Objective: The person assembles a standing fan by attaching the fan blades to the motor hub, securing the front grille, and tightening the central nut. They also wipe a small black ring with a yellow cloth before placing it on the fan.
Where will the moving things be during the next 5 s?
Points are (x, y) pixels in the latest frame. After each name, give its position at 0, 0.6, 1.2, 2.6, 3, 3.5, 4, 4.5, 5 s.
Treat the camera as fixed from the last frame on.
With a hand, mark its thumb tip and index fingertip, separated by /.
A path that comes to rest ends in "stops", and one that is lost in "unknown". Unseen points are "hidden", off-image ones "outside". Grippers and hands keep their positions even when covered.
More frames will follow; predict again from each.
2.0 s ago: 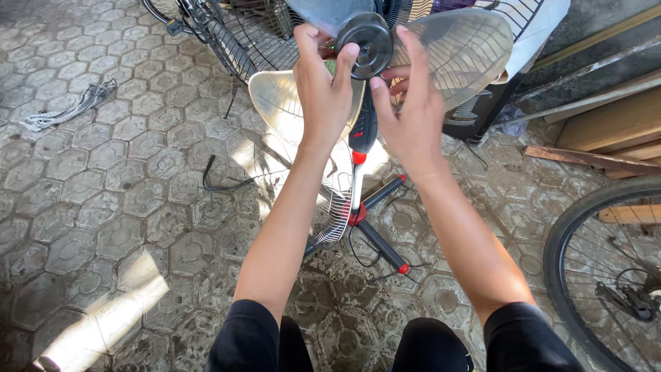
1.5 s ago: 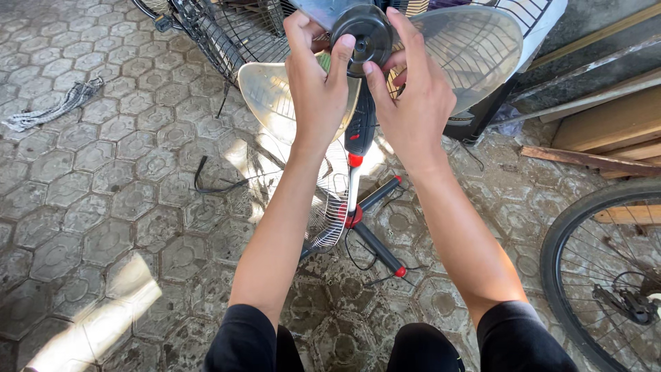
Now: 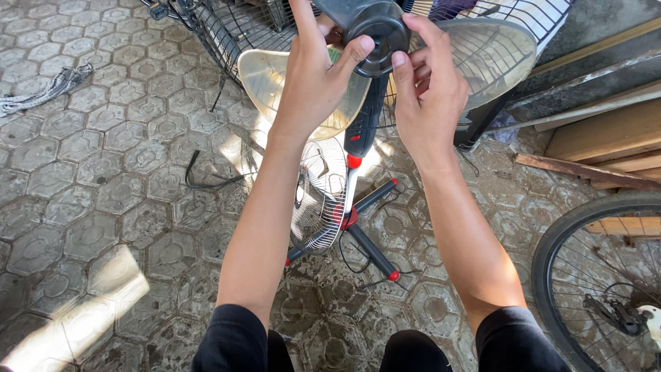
translucent fan blades with black hub: (375, 41) (375, 33) (377, 26) (384, 13) (382, 17) (390, 13) (383, 20) (379, 15) (377, 9)
left hand: (373, 35)/outside (370, 32)/outside (370, 32)/(352, 6) (377, 21)/outside (376, 20)/outside (388, 22)/outside (370, 32)/outside (369, 29)/(343, 0) (366, 20)/outside
right hand: (397, 54)/(410, 22) (396, 44)/(409, 9) (395, 44)/(414, 2) (391, 42)/outside (392, 42)/outside (400, 41)/outside (388, 46)/outside (390, 36)/outside (384, 27)/outside

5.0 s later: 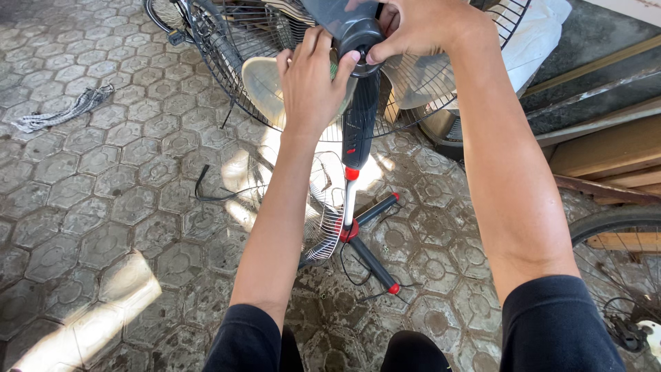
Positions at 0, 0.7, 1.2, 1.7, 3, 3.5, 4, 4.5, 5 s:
translucent fan blades with black hub: (362, 48) (362, 49) (362, 47) (362, 52) (351, 74) (351, 74) (351, 67) stops
left hand: (355, 55)/(330, 32) (355, 60)/(331, 34) (355, 56)/(331, 34) (356, 58)/(331, 29) (303, 133)/(302, 85) (323, 115)/(319, 65) (344, 111)/(338, 63) (340, 145)/(340, 111) (300, 101)/(277, 43)
right hand: (372, 60)/(361, 9) (370, 62)/(346, 11) (371, 58)/(347, 8) (369, 68)/(359, 5) (403, 124)/(436, 72) (383, 108)/(406, 51) unknown

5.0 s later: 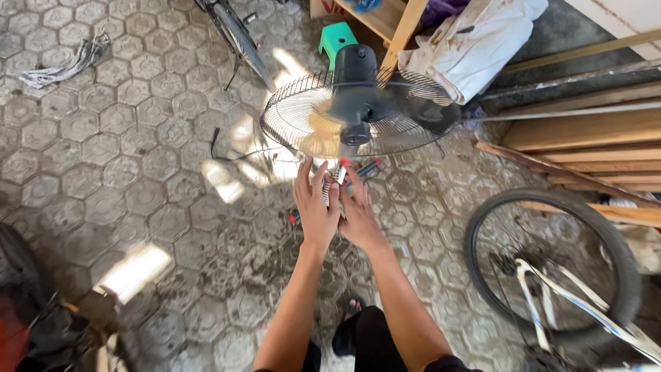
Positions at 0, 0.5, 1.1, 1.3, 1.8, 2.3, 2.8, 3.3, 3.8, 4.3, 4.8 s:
round wire front fan grille: (321, 188) (321, 188) (321, 188) (321, 188) (321, 188) (321, 188) (321, 188) (321, 188) (311, 181) (262, 230) (74, 306)
left hand: (333, 187)/(325, 165) (288, 241)/(293, 200) outside outside outside (46, 250)/(43, 227) (256, 231)/(264, 213) (321, 238)/(326, 223) (298, 249)/(301, 237) (267, 275)/(257, 254) outside
right hand: (335, 208)/(330, 178) (308, 231)/(302, 195) outside outside outside (114, 240)/(112, 235) (284, 231)/(286, 220) (323, 212)/(336, 210) (308, 190)/(306, 190) (296, 250)/(287, 251) (184, 326)/(170, 328)

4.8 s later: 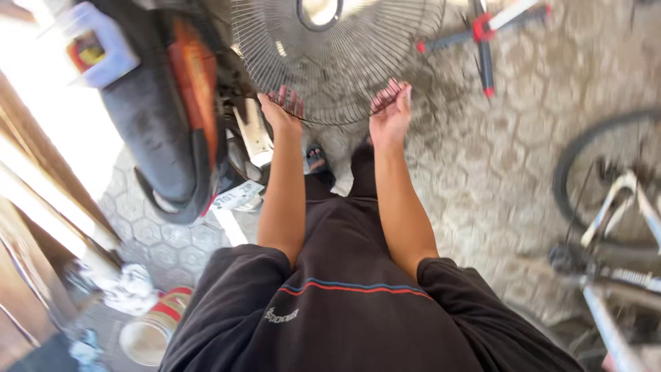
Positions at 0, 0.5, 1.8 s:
round wire front fan grille: (328, 36) (169, 117) (123, 178)
left hand: (259, 96)/(272, 90) (173, 214)/(185, 207) (160, 182)/(132, 201)
right hand: (411, 84)/(401, 82) (287, 76)/(267, 77) (162, 108)/(156, 77)

